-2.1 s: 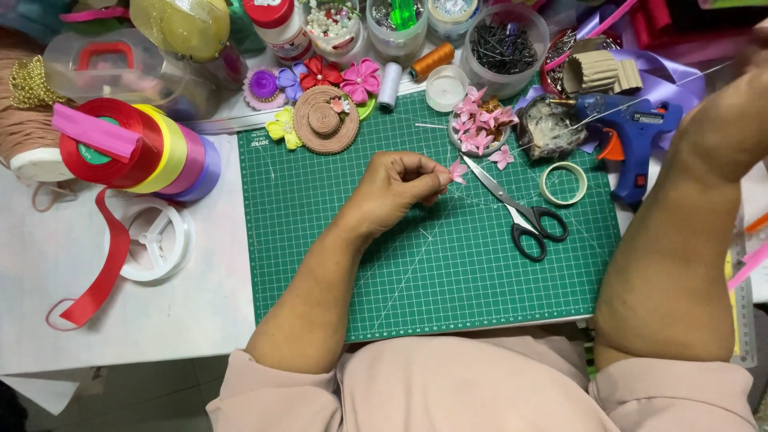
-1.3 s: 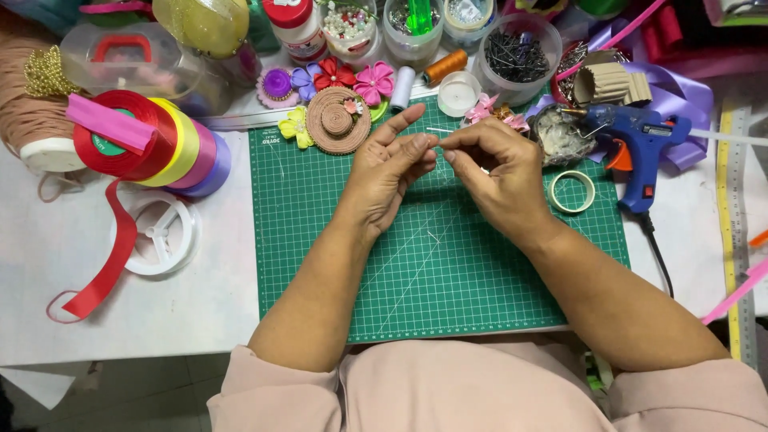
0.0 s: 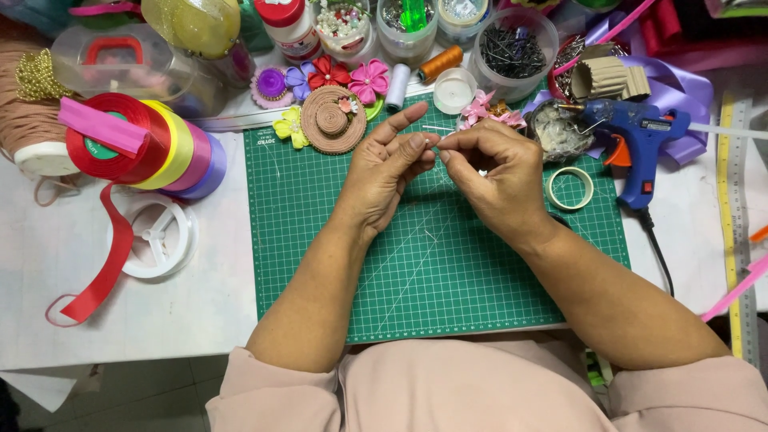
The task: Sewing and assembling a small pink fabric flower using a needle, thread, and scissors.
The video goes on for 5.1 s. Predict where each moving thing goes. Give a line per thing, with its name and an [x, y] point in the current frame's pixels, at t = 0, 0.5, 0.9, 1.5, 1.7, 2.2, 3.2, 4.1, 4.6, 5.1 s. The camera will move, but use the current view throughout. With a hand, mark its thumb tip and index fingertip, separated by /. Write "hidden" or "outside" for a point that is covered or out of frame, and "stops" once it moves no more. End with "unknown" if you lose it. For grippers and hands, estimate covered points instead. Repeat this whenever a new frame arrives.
small pink fabric flower: [431, 143] [430, 143] [430, 143] [431, 143] [432, 142] [442, 143] [448, 145] [482, 110] [481, 105] [467, 89]
sewing needle with white thread: [438, 146] [437, 146] [437, 146] [437, 147] [437, 146] [441, 147] [487, 90] hidden hidden hidden
left hand: [424, 137]/[421, 108] [424, 138]/[421, 107] [424, 139]/[421, 105] [427, 139]/[419, 102] [426, 137]/[417, 100] [441, 148]/[421, 97] [425, 133]/[427, 112] [496, 99]/[493, 101] [480, 106]/[477, 110] [469, 77]/[466, 85]
right hand: [443, 149]/[437, 142] [442, 150]/[437, 143] [443, 150]/[438, 144] [444, 149]/[438, 144] [441, 149]/[435, 143] [443, 150]/[443, 132] [489, 81]/[499, 71] unknown

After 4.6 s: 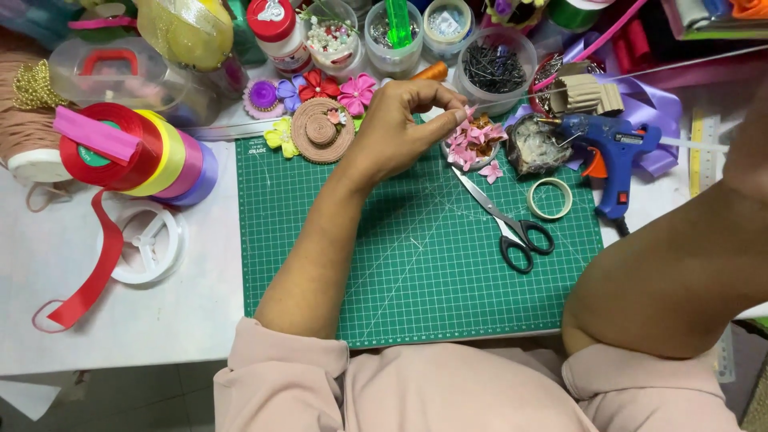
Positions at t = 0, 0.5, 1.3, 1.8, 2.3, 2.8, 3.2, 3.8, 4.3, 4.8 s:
small pink fabric flower: [468, 114] [454, 99] [443, 68] [441, 69] [452, 87] [468, 92] [475, 97] [438, 52] [447, 84] [457, 115]
sewing needle with white thread: hidden hidden [456, 59] [450, 55] [456, 57] [471, 58] [472, 62] [451, 72] [485, 72] [458, 97]
left hand: [467, 115]/[464, 119] [456, 88]/[452, 96] [448, 64]/[444, 48] [455, 75]/[449, 36] [444, 77]/[463, 41] [451, 85]/[472, 55] [458, 98]/[468, 62] [421, 58]/[417, 5] [431, 78]/[431, 10] [453, 105]/[456, 36]

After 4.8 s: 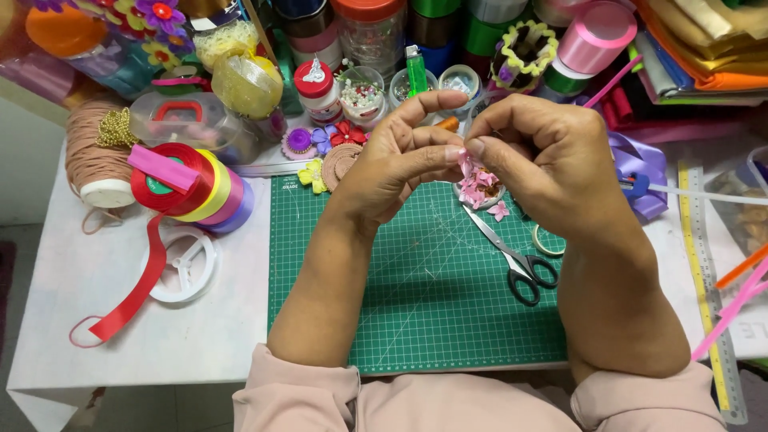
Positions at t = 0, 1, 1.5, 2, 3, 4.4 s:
small pink fabric flower: [464, 161] [444, 130] [446, 139] stops
sewing needle with white thread: [466, 148] [454, 129] [451, 140] [453, 150] [455, 153] [458, 133]
left hand: [461, 153]/[464, 102] [434, 129]/[423, 63] [438, 135]/[424, 63] [442, 139]/[426, 66] [445, 140]/[429, 67] [446, 142]/[416, 42]
right hand: [471, 140]/[469, 146] [479, 135]/[466, 120] [456, 138]/[455, 132] [456, 140]/[452, 136] [456, 138]/[452, 138] [449, 141]/[459, 137]

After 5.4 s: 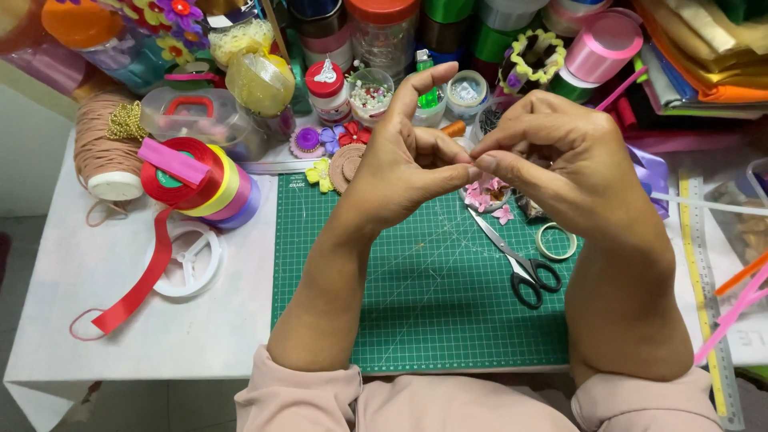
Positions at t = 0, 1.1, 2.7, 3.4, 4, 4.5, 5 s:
small pink fabric flower: [476, 172] [502, 198] [474, 178] [451, 124] [456, 134] [459, 141] [468, 158]
sewing needle with white thread: [472, 162] [512, 125] hidden [466, 138] [471, 141] [487, 130] [479, 143]
left hand: [481, 171]/[457, 69] [497, 193]/[493, 108] [467, 176]/[476, 93] [442, 130]/[438, 64] [448, 134]/[446, 67] [448, 138]/[447, 60] [457, 157]/[457, 70]
right hand: [477, 159]/[475, 152] [516, 87]/[514, 97] [755, 117]/[745, 123] [473, 143]/[473, 138] [473, 143]/[480, 135] [507, 127]/[496, 124] [480, 153]/[473, 148]

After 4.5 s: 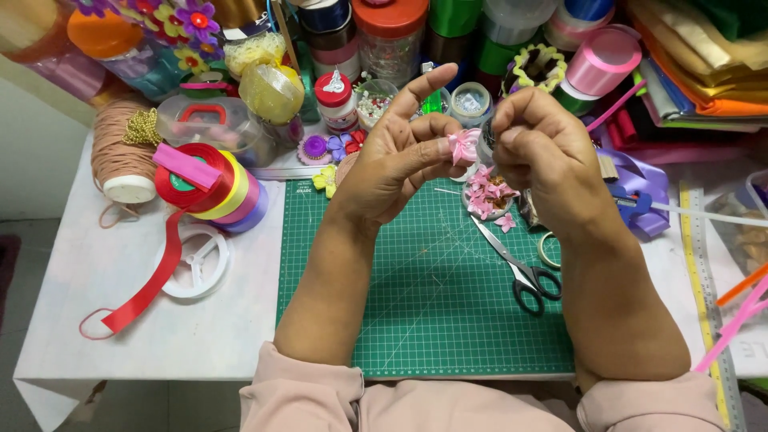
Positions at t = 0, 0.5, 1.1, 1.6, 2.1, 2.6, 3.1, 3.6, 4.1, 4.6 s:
small pink fabric flower: [463, 146] [472, 163] [496, 199] [492, 172] [514, 184] [483, 183] [495, 167] [504, 166] [470, 111] [490, 118]
sewing needle with white thread: [491, 137] [483, 149] [505, 144] [523, 135] [525, 133] [515, 134] [526, 136] [510, 131] [497, 112] [491, 136]
left hand: [453, 143]/[452, 70] [462, 161]/[462, 79] [493, 193]/[508, 113] [488, 165]/[491, 146] [485, 161]/[494, 148] [496, 150]/[509, 115] [488, 154]/[505, 139] [490, 167]/[508, 151] [454, 124]/[462, 110] [474, 132]/[482, 122]
right hand: [509, 134]/[499, 131] [484, 159]/[477, 154] [513, 136]/[513, 134] [546, 107]/[548, 116] [530, 104]/[538, 107] [520, 123]/[529, 124] [547, 107]/[556, 110] [517, 107]/[522, 114] [510, 115]/[530, 89] [497, 127]/[503, 126]

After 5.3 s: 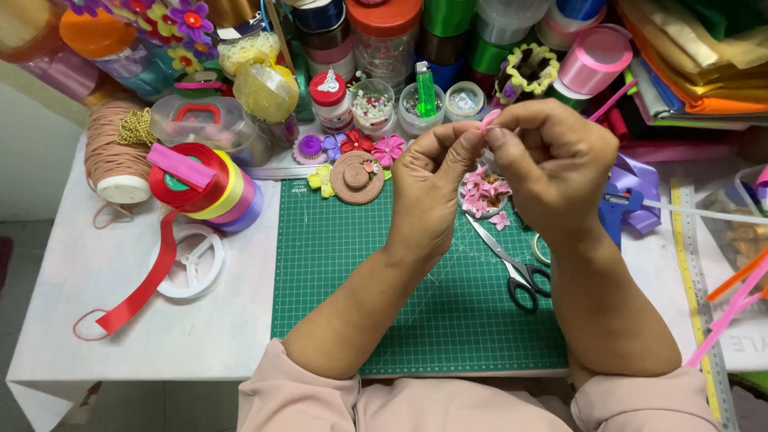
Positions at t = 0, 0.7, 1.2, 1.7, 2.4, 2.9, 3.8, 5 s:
small pink fabric flower: [488, 121] [480, 117] [478, 116] [482, 114] [481, 121] [497, 126] [496, 140] [454, 106]
sewing needle with white thread: hidden hidden hidden hidden hidden hidden [508, 132] [472, 147]
left hand: [479, 136]/[484, 127] [469, 128]/[471, 122] [471, 128]/[469, 120] [478, 126]/[475, 116] [471, 128]/[476, 119] [482, 141]/[484, 128] [487, 144]/[495, 136] [443, 118]/[451, 112]
right hand: [493, 125]/[493, 126] [494, 126]/[485, 129] [487, 136]/[475, 121] [489, 116]/[477, 119] [474, 141]/[501, 120] [490, 140]/[497, 137] [507, 129]/[511, 121] [507, 142]/[481, 149]

